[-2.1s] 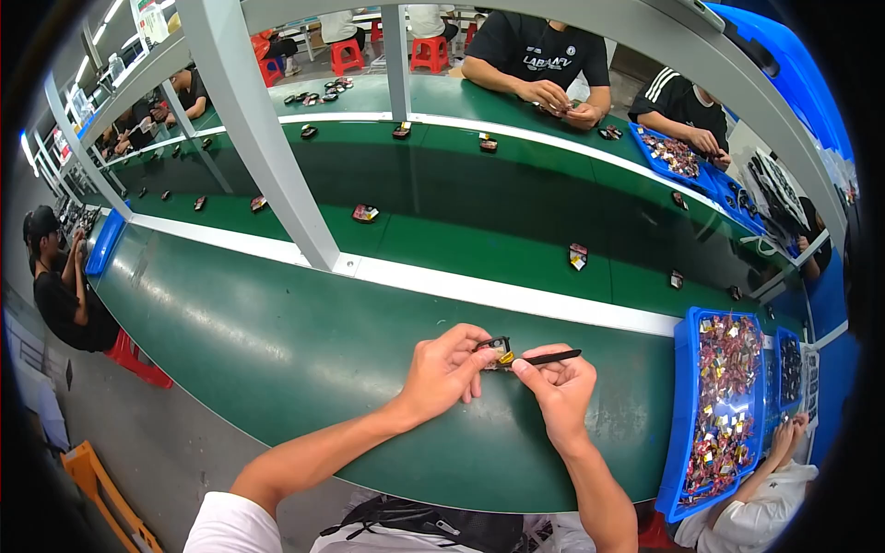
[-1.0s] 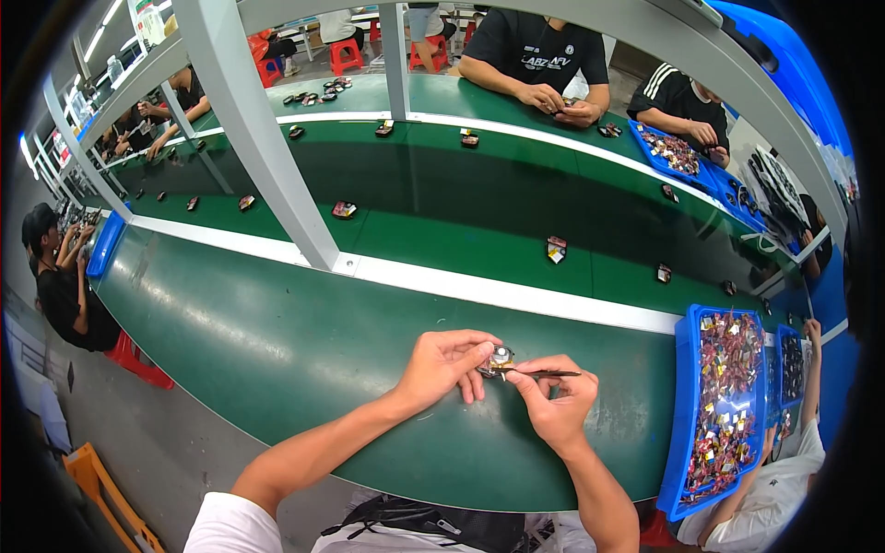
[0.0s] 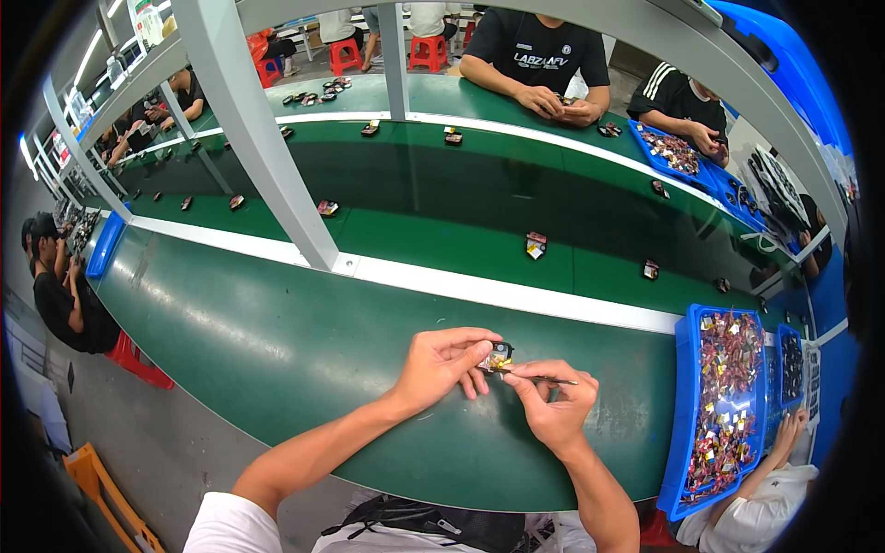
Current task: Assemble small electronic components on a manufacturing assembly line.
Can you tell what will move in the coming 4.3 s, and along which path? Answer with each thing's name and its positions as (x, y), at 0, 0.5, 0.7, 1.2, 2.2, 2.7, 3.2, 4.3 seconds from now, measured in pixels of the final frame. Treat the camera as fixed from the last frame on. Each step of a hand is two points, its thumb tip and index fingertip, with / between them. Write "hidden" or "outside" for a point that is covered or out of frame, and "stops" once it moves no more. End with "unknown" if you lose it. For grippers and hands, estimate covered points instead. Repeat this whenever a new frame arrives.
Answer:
black tweezers: (542, 379) (544, 372) (543, 373) (531, 382) (527, 394) (526, 392) (545, 388) (539, 370)
small black electronic module: (498, 358) (499, 359) (495, 357) (494, 358) (500, 358) (498, 358) (465, 270) (324, 204)
small black electronic module: (535, 245) (535, 245) (535, 245) (535, 245) (535, 245) (535, 245) (535, 245) (452, 227)
left hand: (486, 345)/(499, 340) (488, 347)/(499, 343) (485, 344)/(496, 341) (486, 344)/(497, 342) (493, 355)/(496, 346) (489, 354)/(494, 346) (449, 259)/(449, 255) (447, 221)/(451, 214)
right hand: (512, 373)/(519, 371) (513, 370)/(522, 366) (512, 370)/(521, 364) (503, 377)/(512, 374) (502, 381)/(506, 383) (500, 379)/(506, 382) (528, 380)/(537, 379) (520, 365)/(528, 361)

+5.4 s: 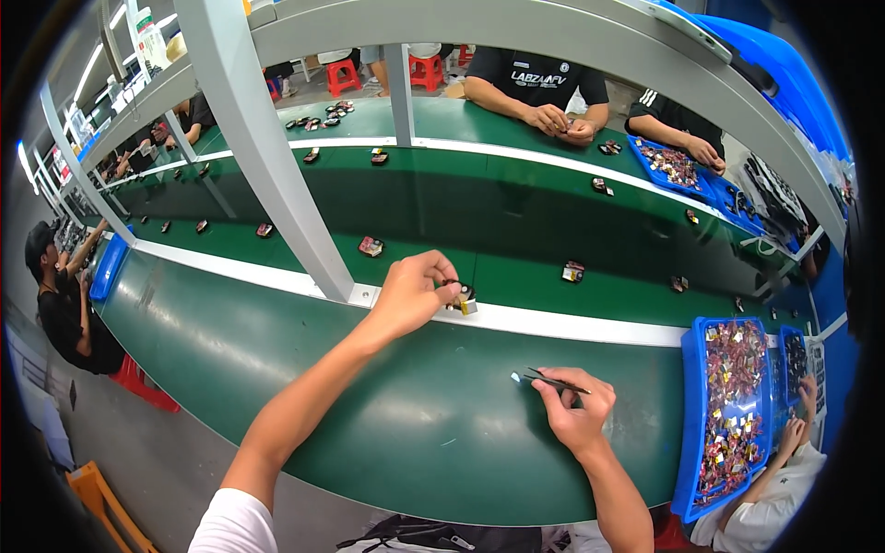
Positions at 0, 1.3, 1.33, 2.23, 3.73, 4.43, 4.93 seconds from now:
black tweezers: (557, 383) (589, 378) (581, 378) (544, 385) (555, 370) (561, 374) (556, 385)
small black electronic module: (460, 296) (515, 375) (514, 374) (507, 369) (515, 371) stops
left hand: (451, 287)/(446, 281) (502, 368)/(508, 360) (502, 367)/(509, 360) (498, 369)/(503, 358) (507, 373)/(514, 360) stops
right hand: (540, 380)/(549, 374) (566, 376)/(577, 369) (560, 379)/(571, 372) (524, 384)/(533, 378) (534, 377)/(540, 369) (537, 379)/(544, 372) (531, 385)/(539, 381)

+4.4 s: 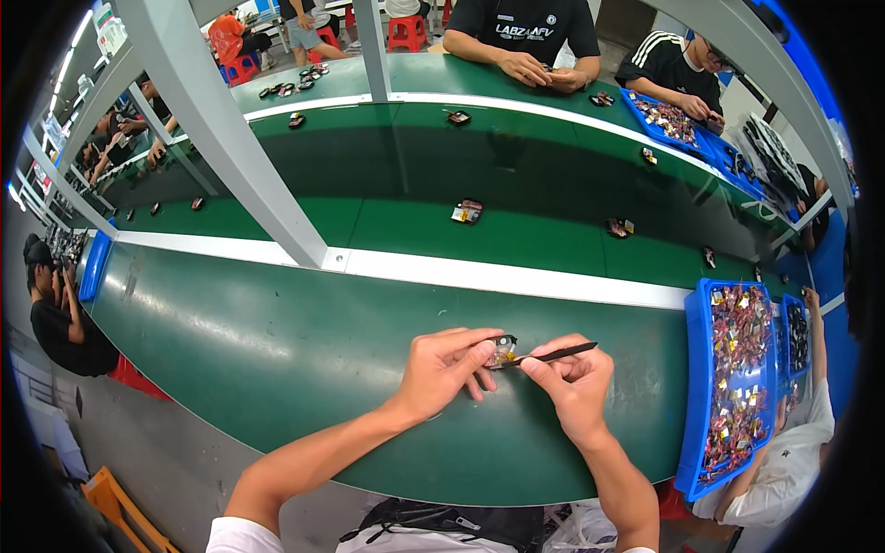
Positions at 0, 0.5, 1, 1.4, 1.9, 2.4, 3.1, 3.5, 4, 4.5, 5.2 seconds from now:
black tweezers: (556, 354) (549, 368) (547, 369) (545, 370) (535, 377) (547, 393) (543, 439) (571, 423) (574, 421) (567, 441) (540, 419)
small black electronic module: (502, 351) (504, 356) (503, 358) (502, 357) (498, 356) (510, 361) (524, 380) (497, 244) (455, 245) stops
small black electronic module: (467, 212) (467, 212) (467, 212) (467, 212) (467, 212) (467, 212) (467, 212) (467, 212) (403, 233) (356, 250) (418, 449)
left hand: (489, 345)/(501, 335) (490, 349)/(503, 340) (487, 347)/(501, 342) (485, 344)/(497, 340) (483, 345)/(496, 340) (497, 353)/(508, 341) (512, 371)/(520, 355) (492, 238)/(485, 236) (386, 212)/(396, 207) (368, 221)/(371, 204) (429, 369)/(435, 354)
right hand: (527, 361)/(535, 352) (519, 368)/(529, 363) (517, 372)/(527, 364) (518, 373)/(528, 362) (512, 376)/(521, 368) (519, 380)/(525, 383) (541, 412)/(531, 419) (556, 404)/(567, 411) (563, 411)/(573, 414) (549, 435)/(559, 439) (521, 414)/(529, 411)

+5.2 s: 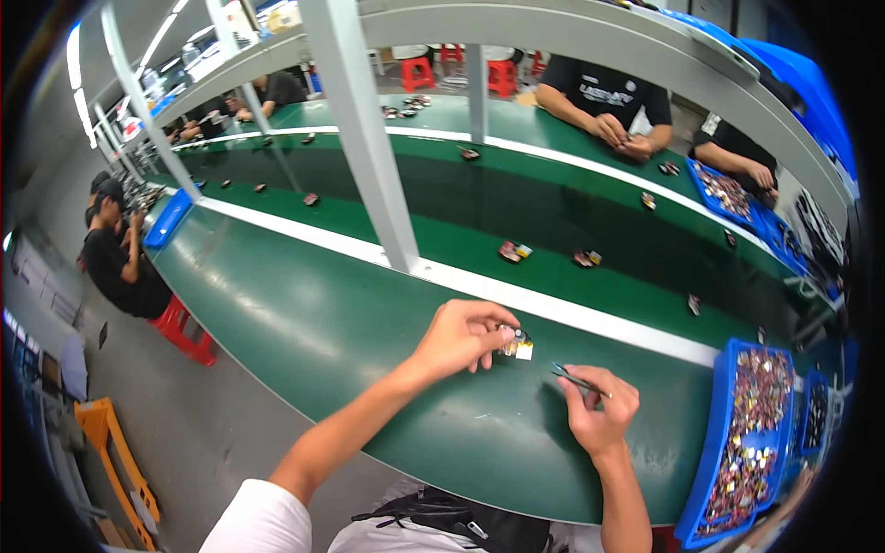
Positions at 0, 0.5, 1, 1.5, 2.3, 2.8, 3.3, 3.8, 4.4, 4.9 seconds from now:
black tweezers: (581, 382) (582, 360) (571, 356) (574, 354) (579, 352) (581, 354) (578, 368) (574, 371) (567, 374) (557, 410)
small black electronic module: (514, 344) (528, 322) (527, 299) (533, 301) (546, 299) (545, 305) (542, 305) (541, 306) (540, 307) (557, 326)
left hand: (509, 331)/(512, 325) (524, 343)/(529, 334) (524, 338)/(528, 326) (525, 342)/(533, 329) (529, 345)/(540, 326) (529, 342)/(537, 330) (530, 342)/(540, 334) (528, 342)/(538, 334) (528, 343)/(538, 334) (539, 353)/(545, 342)
right hand: (567, 378)/(574, 372) (560, 359)/(572, 353) (551, 354)/(560, 350) (554, 356)/(563, 352) (560, 353)/(566, 348) (559, 356)/(567, 352) (551, 364)/(562, 363) (548, 365)/(558, 363) (546, 368)/(552, 363) (550, 392)/(544, 379)

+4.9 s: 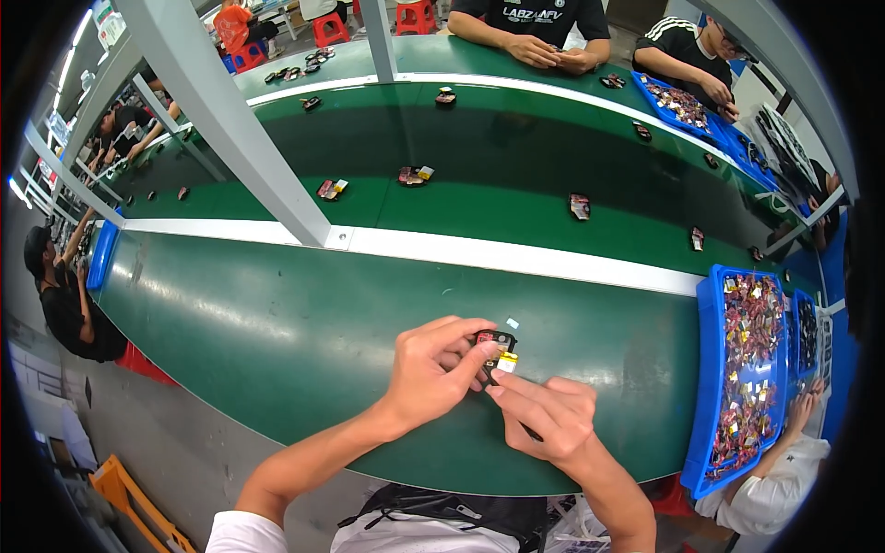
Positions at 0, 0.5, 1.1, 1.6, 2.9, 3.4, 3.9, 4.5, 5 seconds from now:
black tweezers: (526, 423) (569, 391) (559, 400) (543, 407) (549, 352) (552, 351) (554, 372) (555, 379) (551, 388)
small black electronic module: (496, 354) (530, 240) (375, 199) stops
small black electronic module: (415, 176) (415, 176) (394, 178) (440, 300) (473, 350) (475, 347) (488, 354) stops
left hand: (490, 347)/(497, 330) (522, 234)/(522, 232) (384, 171)/(379, 171) (433, 267)/(425, 266) (478, 342)/(475, 328) (478, 341)/(482, 321) (482, 341)/(497, 327) stops
right hand: (514, 396)/(500, 388) (549, 369)/(558, 374) (541, 384)/(555, 388) (528, 400)/(540, 399) (521, 358)/(533, 347) (522, 357)/(532, 346) (522, 367)/(533, 365) (516, 370)/(528, 370) (513, 376)/(523, 374)

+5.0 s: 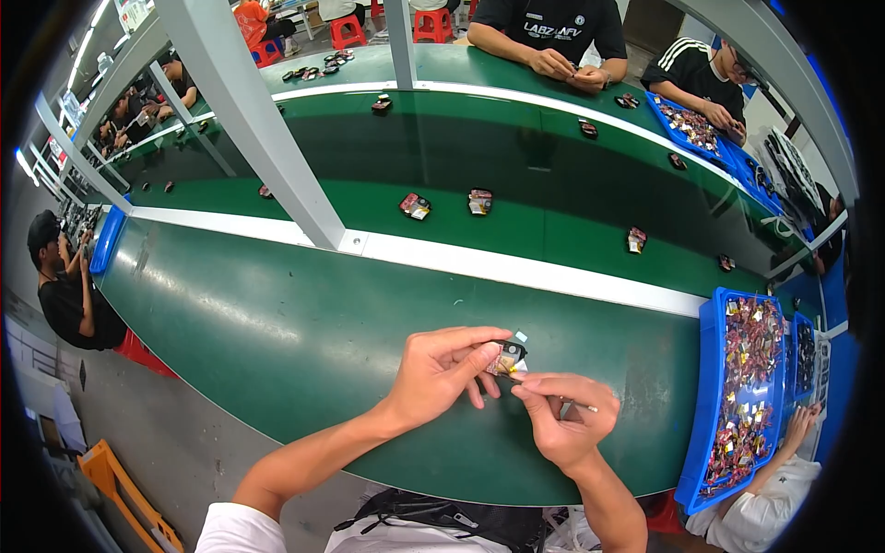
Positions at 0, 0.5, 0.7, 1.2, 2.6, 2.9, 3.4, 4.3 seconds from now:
black tweezers: (556, 397) (551, 396) (547, 403) (530, 417) (604, 402) (602, 406) (609, 377) (567, 358)
small black electronic module: (507, 359) (504, 358) (506, 358) (496, 369) (558, 261) stops
small black electronic module: (480, 202) (480, 202) (480, 202) (480, 202) (458, 214) (466, 249) (551, 390) (515, 346)
left hand: (492, 348)/(508, 334) (490, 346)/(506, 334) (491, 346)/(507, 333) (498, 360)/(507, 339) (444, 202)/(441, 190) (459, 228)/(448, 223) (529, 359)/(530, 352) (499, 339)/(502, 328)
right hand: (520, 384)/(530, 383) (515, 387)/(528, 381) (513, 387)/(522, 385) (513, 393)/(515, 399) (582, 392)/(590, 392) (583, 396)/(593, 396) (571, 379)/(584, 371) (539, 361)/(551, 353)

